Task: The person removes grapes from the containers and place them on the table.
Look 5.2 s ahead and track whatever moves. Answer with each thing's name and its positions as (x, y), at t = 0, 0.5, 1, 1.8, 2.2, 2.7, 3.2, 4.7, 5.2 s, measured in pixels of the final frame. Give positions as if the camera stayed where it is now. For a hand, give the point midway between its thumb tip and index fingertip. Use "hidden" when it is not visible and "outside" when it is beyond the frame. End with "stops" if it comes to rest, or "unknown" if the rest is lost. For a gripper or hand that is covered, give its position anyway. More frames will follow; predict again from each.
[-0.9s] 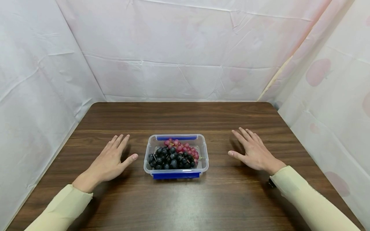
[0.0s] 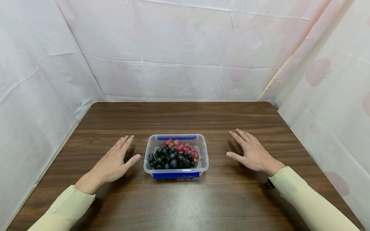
left hand: (134, 147) (137, 147) (139, 147) (143, 148) stops

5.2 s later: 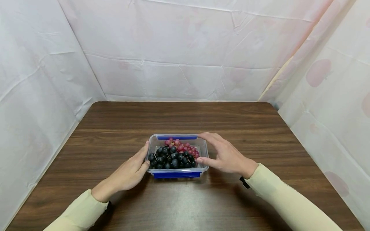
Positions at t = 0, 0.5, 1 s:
right hand: (196, 148) (193, 149) (188, 151)

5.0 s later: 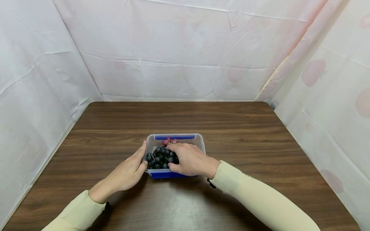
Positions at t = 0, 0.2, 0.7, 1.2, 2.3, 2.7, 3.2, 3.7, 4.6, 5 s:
large bunch of blue-black grapes: (169, 158) (169, 158) (169, 158) (169, 157) (170, 155) (171, 154) (172, 151) (176, 148) (184, 140) (188, 136)
right hand: (165, 157) (165, 158) (166, 159) (165, 159) (167, 156) (167, 153) (168, 150) (173, 145) (181, 136) (187, 132)

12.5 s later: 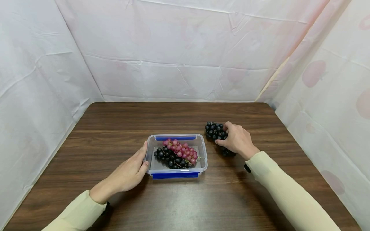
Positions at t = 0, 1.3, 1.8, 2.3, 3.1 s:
right hand: (220, 136) (213, 132) (208, 134) (203, 137) (197, 140)

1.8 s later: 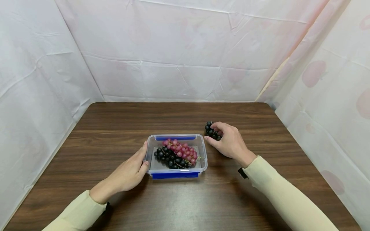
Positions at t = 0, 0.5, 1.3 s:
right hand: (208, 134) (203, 137) (197, 140)

